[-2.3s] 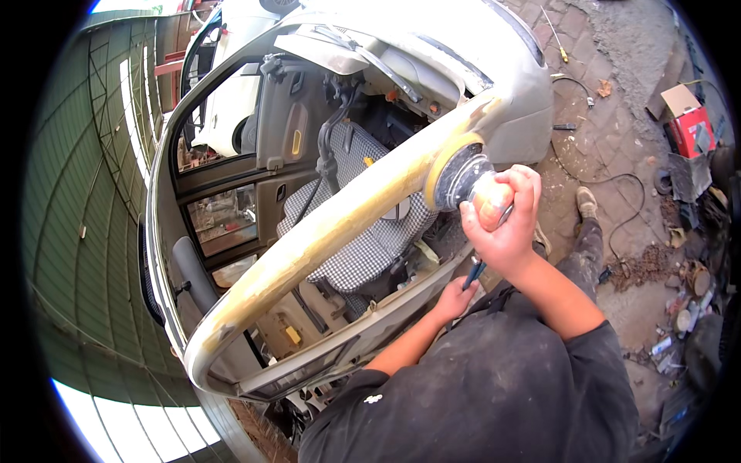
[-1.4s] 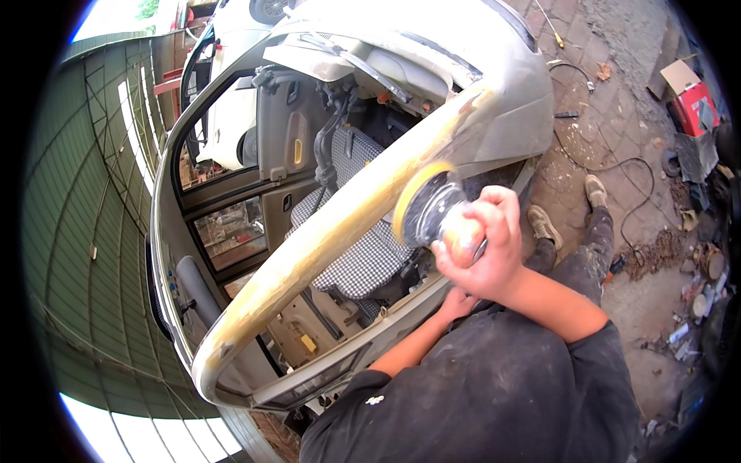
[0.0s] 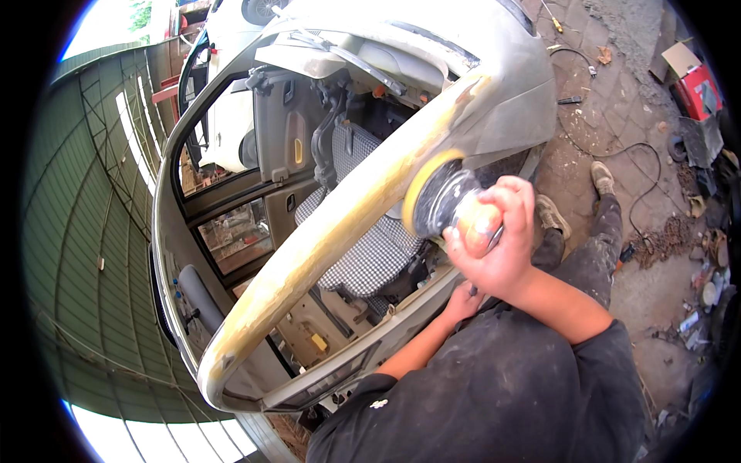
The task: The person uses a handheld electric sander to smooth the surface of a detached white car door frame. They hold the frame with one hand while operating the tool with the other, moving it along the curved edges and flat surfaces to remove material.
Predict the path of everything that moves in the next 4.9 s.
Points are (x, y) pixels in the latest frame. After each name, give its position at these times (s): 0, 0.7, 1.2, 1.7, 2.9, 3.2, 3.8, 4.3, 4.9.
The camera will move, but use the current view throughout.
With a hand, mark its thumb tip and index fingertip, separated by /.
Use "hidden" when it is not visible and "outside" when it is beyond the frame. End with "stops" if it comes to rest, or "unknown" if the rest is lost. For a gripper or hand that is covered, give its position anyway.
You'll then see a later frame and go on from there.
orange orbital sander with yellow pad and air hose: (452, 205) (469, 187) (452, 206) (460, 210) (448, 214) (436, 232) (461, 205) (469, 197) (431, 226)
left hand: (484, 285)/(486, 283) (484, 287)/(485, 288) (485, 287)/(485, 288) (490, 293)/(488, 292) (491, 289)/(493, 280) (492, 287)/(495, 277) (486, 283)/(484, 282) (489, 283)/(484, 287) (498, 272)/(499, 269)
right hand: (453, 232)/(484, 192) (468, 213)/(500, 177) (454, 233)/(485, 192) (465, 229)/(493, 191) (448, 249)/(478, 212) (439, 264)/(460, 225) (464, 234)/(491, 200) (465, 226)/(493, 193) (444, 250)/(461, 219)

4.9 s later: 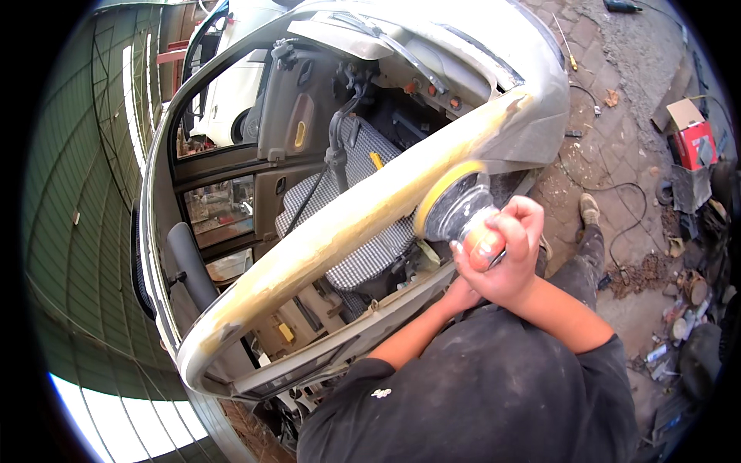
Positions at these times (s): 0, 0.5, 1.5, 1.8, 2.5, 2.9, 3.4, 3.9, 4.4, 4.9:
orange orbital sander with yellow pad and air hose: (462, 214) (447, 216) (423, 233) (494, 185) (464, 205) (415, 234) (392, 254) (376, 266) (394, 252) (475, 191)
left hand: (493, 276)/(493, 274) (489, 263)/(484, 263) (469, 267)/(472, 254) (467, 270)/(461, 269) (455, 262)/(451, 263) (454, 267)/(456, 264) (465, 272)/(467, 262) (464, 281)/(469, 276) (473, 286)/(468, 284) (480, 286)/(477, 285)
right hand: (466, 240)/(497, 210) (455, 242)/(484, 215) (432, 254)/(458, 239) (482, 206)/(524, 188) (457, 220)/(497, 211) (421, 249)/(450, 243) (403, 277)/(419, 269) (388, 282)/(397, 282) (405, 270)/(409, 265) (468, 210)/(506, 181)

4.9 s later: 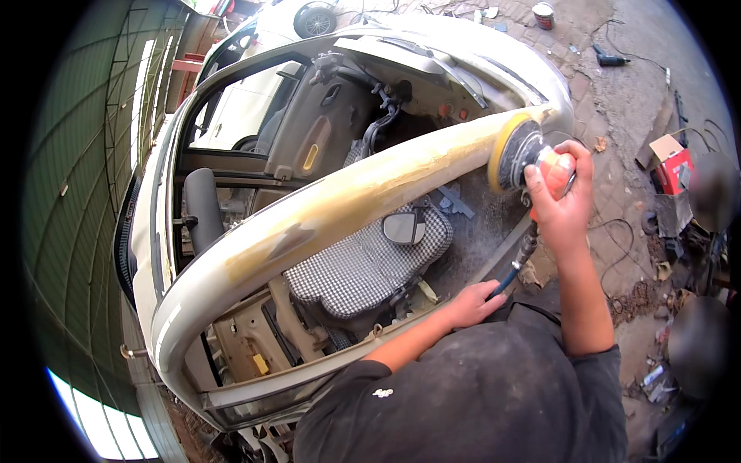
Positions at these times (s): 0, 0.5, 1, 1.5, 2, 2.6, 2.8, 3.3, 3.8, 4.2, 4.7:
orange orbital sander with yellow pad and air hose: (529, 160) (498, 171) (504, 174) (506, 179) (499, 185) (476, 202) (468, 206) (459, 214) (453, 214) (488, 194) (499, 187)
left hand: (500, 296)/(495, 297) (502, 293)/(494, 294) (496, 294)/(496, 290) (488, 291)/(489, 288) (483, 290)/(483, 287) (484, 291)/(483, 279) (479, 289)/(477, 269) (452, 282)/(433, 254) (449, 297)/(438, 269) (453, 298)/(442, 270) (455, 300)/(446, 272)
right hand: (523, 176)/(552, 150) (492, 202)/(526, 158) (499, 198)/(533, 165) (495, 202)/(534, 172) (489, 208)/(529, 181) (467, 228)/(507, 200) (460, 230)/(502, 207) (447, 226)/(483, 227) (445, 241)/(468, 234) (472, 217)/(515, 201) (479, 207)/(523, 193)

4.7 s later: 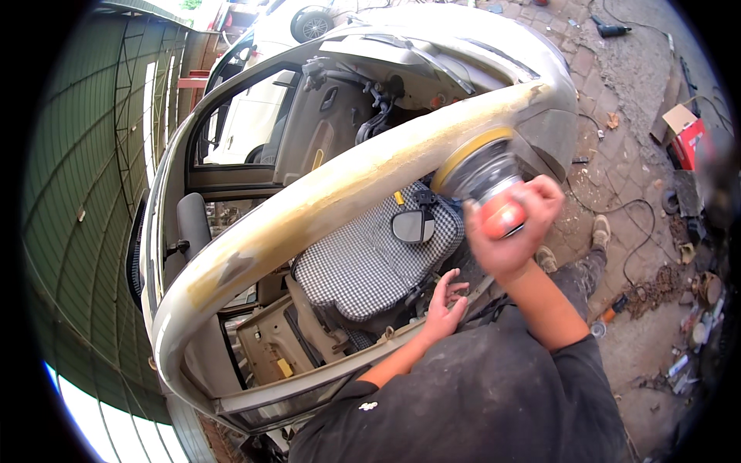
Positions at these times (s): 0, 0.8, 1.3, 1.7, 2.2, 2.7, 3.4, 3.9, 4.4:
orange orbital sander with yellow pad and air hose: (485, 182) (420, 209) (416, 215) (530, 130) (505, 128) (396, 190) (497, 124) (460, 126) (474, 142)
left hand: (464, 301)/(453, 272) (472, 301)/(468, 274) (483, 297)/(476, 266) (489, 298)/(481, 268) (507, 293)/(499, 260) (516, 284)/(506, 252) (516, 284)/(503, 253) (340, 339)/(275, 347) (196, 298)/(192, 275)
right hand: (467, 205)/(511, 188) (426, 245)/(441, 220) (419, 258)/(432, 225) (527, 140)/(552, 112) (511, 145)/(525, 103) (431, 220)/(416, 152) (505, 126)/(508, 85) (473, 123)/(457, 77) (497, 151)/(479, 100)

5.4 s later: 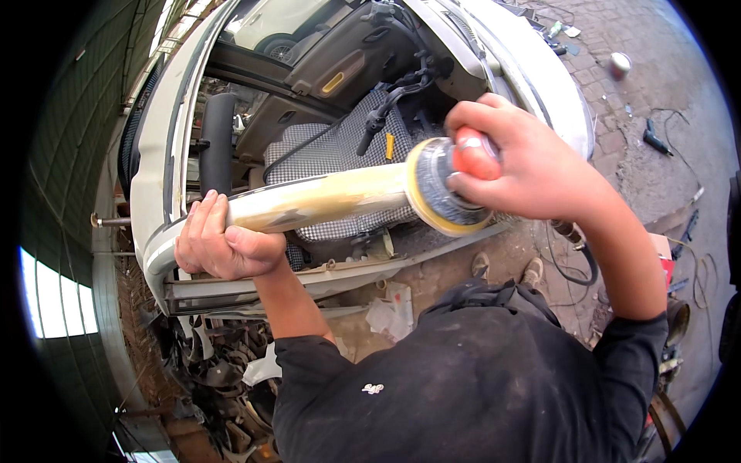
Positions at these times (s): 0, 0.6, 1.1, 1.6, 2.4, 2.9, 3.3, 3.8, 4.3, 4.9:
orange orbital sander with yellow pad and air hose: (459, 177) (490, 183) (440, 193) (448, 194) (533, 158) (491, 161) (440, 149) (456, 148) (437, 168) (466, 168)
left hand: (230, 227)/(222, 197) (229, 232)/(219, 199) (229, 232)/(220, 201) (230, 247)/(219, 206) (228, 254)/(217, 217) (229, 248)/(219, 221) (229, 246)/(217, 220) (229, 256)/(216, 228) (232, 255)/(217, 229) (231, 243)/(215, 223)
right hand: (470, 175)/(468, 135) (505, 184)/(504, 148) (468, 199)/(459, 159) (474, 207)/(466, 156) (538, 164)/(531, 133) (506, 159)/(494, 133) (454, 146)/(432, 124) (473, 145)/(449, 122) (476, 168)/(439, 133) (502, 174)/(474, 139)

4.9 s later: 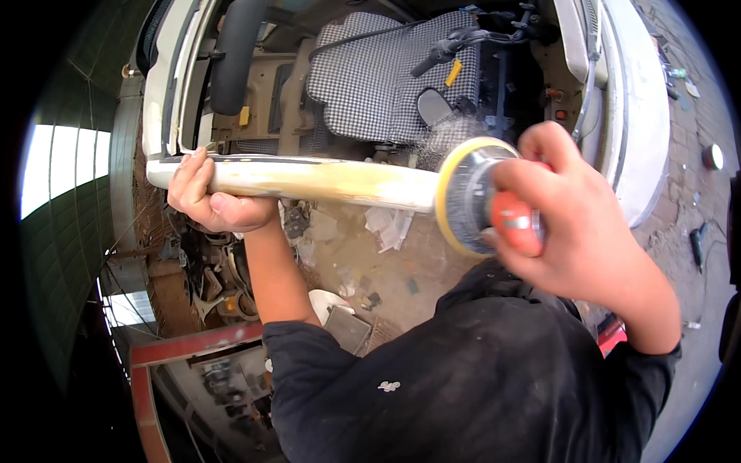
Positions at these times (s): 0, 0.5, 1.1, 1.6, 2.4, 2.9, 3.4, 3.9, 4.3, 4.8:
orange orbital sander with yellow pad and air hose: (490, 204) (509, 207) (507, 208) (481, 209) (578, 229) (574, 231) (576, 232) (576, 238) (556, 238) (559, 247)
left hand: (217, 198)/(209, 163) (214, 200)/(207, 161) (208, 202)/(204, 160) (213, 198)/(206, 156) (214, 194)/(208, 157) (212, 194)/(203, 156) (209, 196)/(200, 155) (206, 199)/(198, 157) (206, 197)/(199, 156) (203, 193)/(195, 152)
right hand: (523, 229)/(517, 181) (533, 233)/(537, 184) (529, 233)/(538, 186) (505, 242)/(505, 197) (579, 238)/(596, 209) (578, 244)/(595, 215) (582, 244)/(599, 216) (579, 254)/(596, 230) (558, 260)/(577, 237) (555, 262)/(582, 249)

